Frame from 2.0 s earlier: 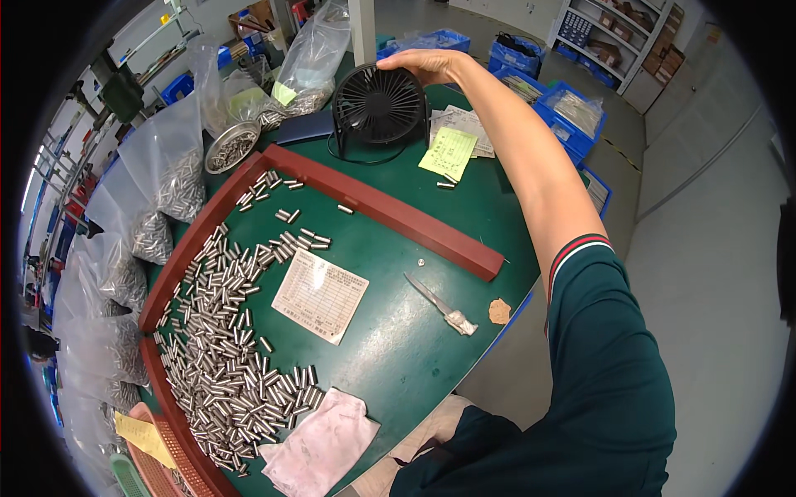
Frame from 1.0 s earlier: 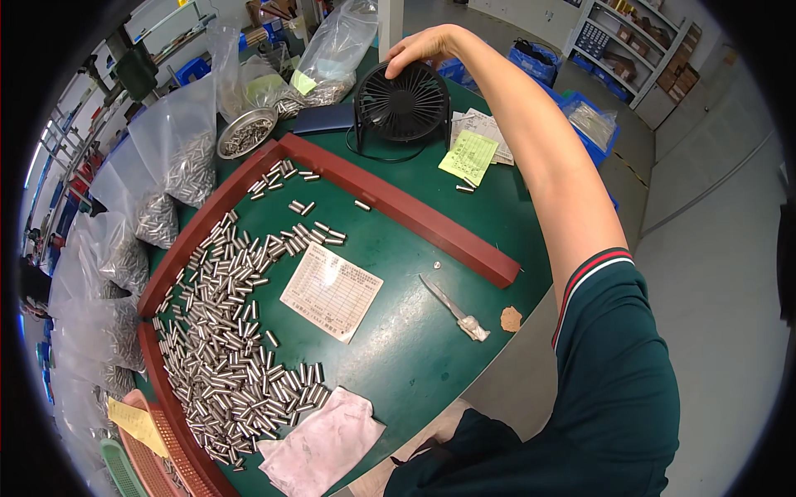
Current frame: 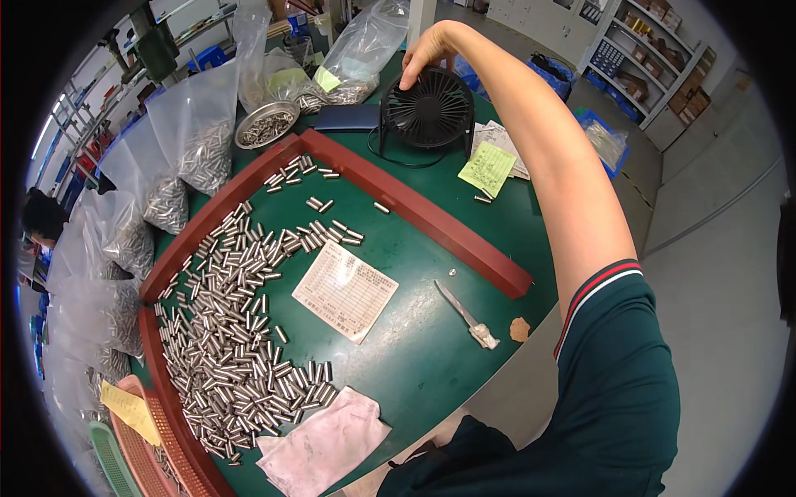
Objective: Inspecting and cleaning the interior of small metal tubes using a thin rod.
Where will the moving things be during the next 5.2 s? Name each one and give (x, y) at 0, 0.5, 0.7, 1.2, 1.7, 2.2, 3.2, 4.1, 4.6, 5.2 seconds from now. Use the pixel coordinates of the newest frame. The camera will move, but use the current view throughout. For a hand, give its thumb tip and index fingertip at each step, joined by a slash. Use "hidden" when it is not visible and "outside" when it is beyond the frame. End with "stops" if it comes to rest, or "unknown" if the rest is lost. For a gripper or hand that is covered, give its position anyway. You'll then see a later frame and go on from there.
small black desk fan: (428, 109) (428, 108) (428, 106) (412, 133) stops
right hand: (400, 91)/(405, 84) (404, 89)/(407, 89) (404, 88)/(406, 89) (356, 109)/(363, 80) outside outside outside outside outside outside

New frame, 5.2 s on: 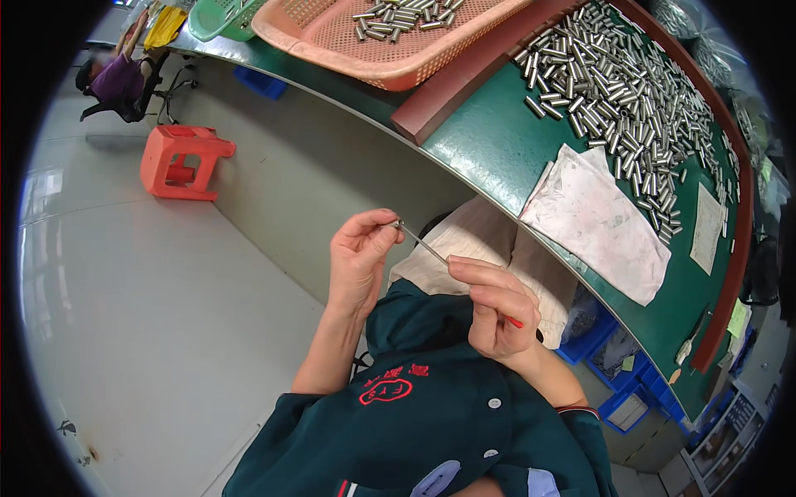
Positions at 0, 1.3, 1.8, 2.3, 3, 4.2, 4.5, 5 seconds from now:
thin metal rod with red handle: (456, 270) (458, 269) (548, 304) (653, 310) (589, 287) (433, 263) (445, 263) (439, 270)
small metal tube: (397, 224) (376, 212) (409, 193) (547, 209) (402, 205) (395, 242) (390, 245) (393, 249)
left hand: (389, 231)/(387, 214) (366, 219)/(365, 206) (400, 201)/(401, 186) (549, 213)/(556, 204) (381, 189)/(400, 204) (380, 227)/(386, 248) stops
right hand: (475, 292)/(477, 285) (460, 292)/(471, 287) (563, 340)/(587, 340) (664, 378)/(678, 357) (615, 330)/(623, 315) (445, 271)/(449, 265) (456, 271)/(463, 265) (445, 277)/(449, 271)

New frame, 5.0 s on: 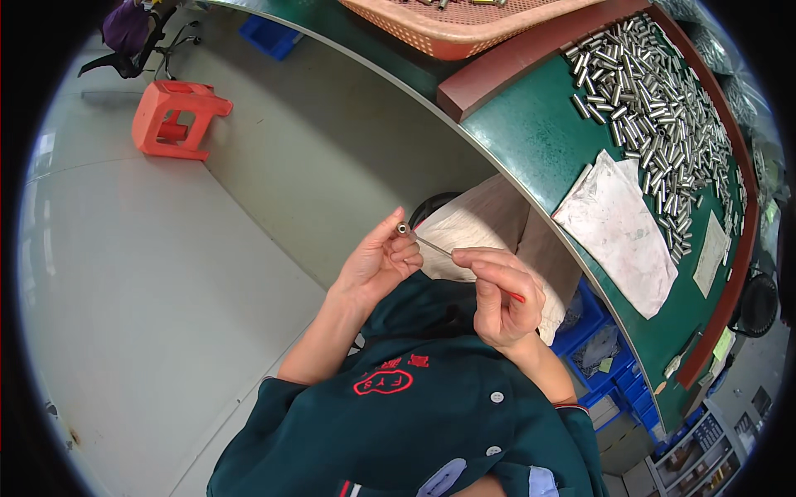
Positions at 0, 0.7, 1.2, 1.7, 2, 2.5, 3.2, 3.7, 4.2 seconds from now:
thin metal rod with red handle: (463, 261) (477, 265) (504, 262) (522, 264) (613, 342) (669, 344) (675, 348) (607, 312) (506, 262)
small metal tube: (403, 229) (392, 222) (408, 222) (425, 220) (395, 150) hidden hidden hidden hidden
small metal tube: hidden hidden hidden hidden hidden hidden hidden (446, 190) (428, 216)
left hand: (394, 209)/(391, 232) (379, 205)/(386, 226) (395, 212)/(416, 207) (420, 222)/(437, 204) (394, 159)/(400, 111) outside (637, 178)/(647, 179) (436, 187)/(452, 178) (414, 214)/(430, 212)
right hand: (468, 269)/(475, 263) (490, 280)/(500, 274) (526, 276)/(530, 268) (545, 284)/(550, 276) (626, 374)/(639, 369) (673, 389)/(680, 374) (678, 390)/(687, 374) (620, 351)/(634, 338) (505, 275)/(518, 269)

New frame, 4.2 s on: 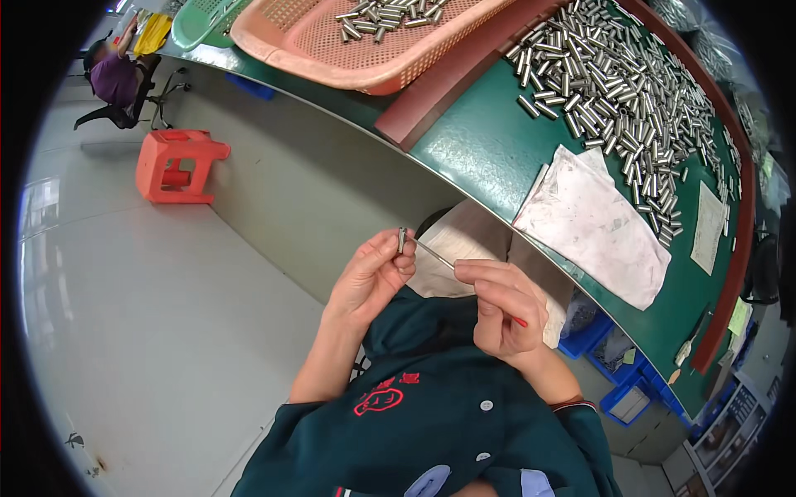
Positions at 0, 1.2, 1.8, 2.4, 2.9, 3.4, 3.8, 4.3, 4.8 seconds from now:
thin metal rod with red handle: (466, 276) (434, 277) (426, 287) (423, 274) (421, 280) (420, 281) (438, 270) (435, 275) (436, 265)
small metal tube: (402, 240) (382, 237) (390, 240) (387, 230) (394, 236) (374, 217) (388, 225) stops
left hand: (387, 240)/(404, 235) (370, 237)/(385, 232) (379, 241)/(390, 236) (380, 237)/(379, 227) (388, 246)/(383, 237) (366, 224)/(362, 214) (380, 233)/(379, 223) stops
right hand: (470, 288)/(476, 282) (437, 290)/(441, 285) (430, 302)/(429, 298) (439, 292)/(435, 293) (416, 306)/(420, 295) (425, 317)/(422, 308) (444, 289)/(448, 282) (441, 300)/(442, 300) (438, 282)/(443, 277)

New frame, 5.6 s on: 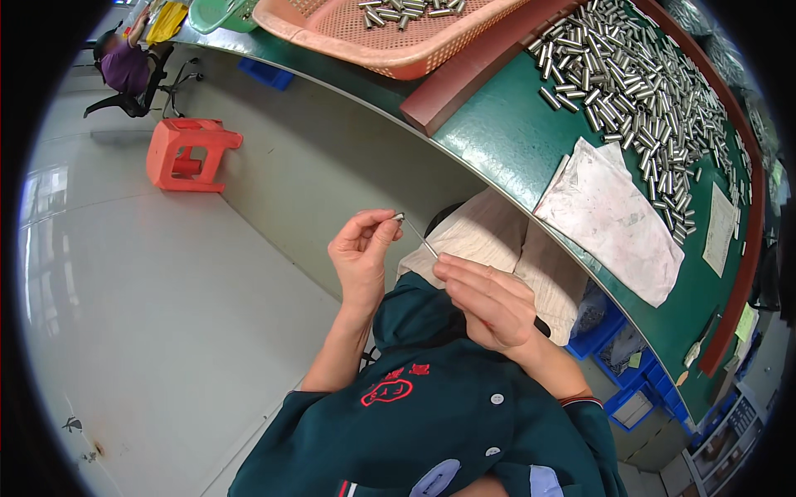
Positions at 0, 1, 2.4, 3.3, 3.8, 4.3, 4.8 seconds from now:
thin metal rod with red handle: (444, 263) (476, 244) hidden (457, 246) (440, 258) (445, 247) (649, 285)
small metal tube: (398, 217) (398, 217) (389, 221) (388, 226) (393, 223) (393, 214) (459, 178)
left hand: (390, 223)/(389, 215) (382, 218)/(387, 210) (370, 207)/(388, 227) (375, 209)/(382, 239) (376, 209)/(387, 239) (377, 213)/(393, 222) (451, 183)/(453, 165)
right hand: (445, 291)/(447, 281) (510, 258)/(509, 251) unknown

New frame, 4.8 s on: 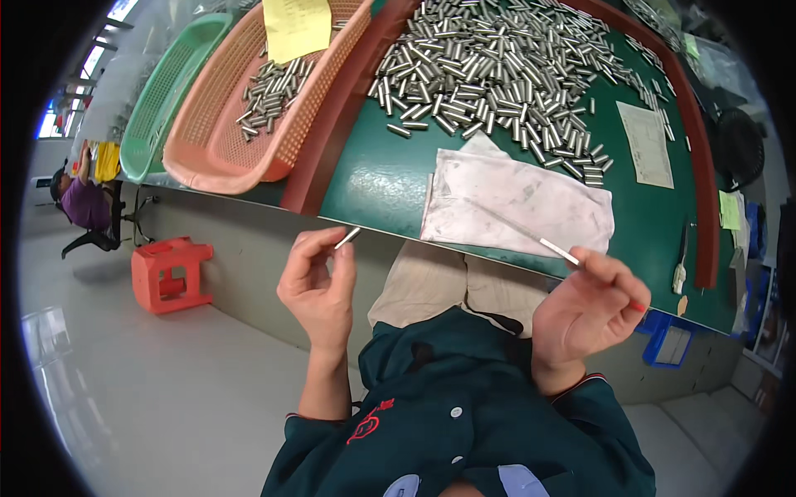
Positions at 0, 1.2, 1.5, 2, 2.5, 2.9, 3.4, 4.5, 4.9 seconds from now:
thin metal rod with red handle: (556, 250) (574, 213) (569, 214) (507, 273) (423, 322) (435, 306) (460, 294) (585, 247) (586, 255)
small metal tube: (347, 237) (349, 287) (354, 288) (354, 292) (354, 301) (358, 286) (358, 284) (259, 243) hidden
left hand: (343, 244)/(338, 230) (332, 282)/(347, 289) (337, 280)/(351, 294) (337, 281)/(353, 298) (336, 288)/(353, 315) (340, 283)/(356, 284) (352, 285)/(355, 260) (261, 244)/(240, 216) (275, 112)/(274, 92)
right hand: (611, 300)/(615, 275) (628, 247)/(616, 226) (621, 248)/(611, 227) (563, 315)/(560, 292) (459, 339)/(461, 319) (476, 322)/(476, 303) (509, 314)/(506, 294) (629, 268)/(627, 258) (620, 274)/(619, 263)

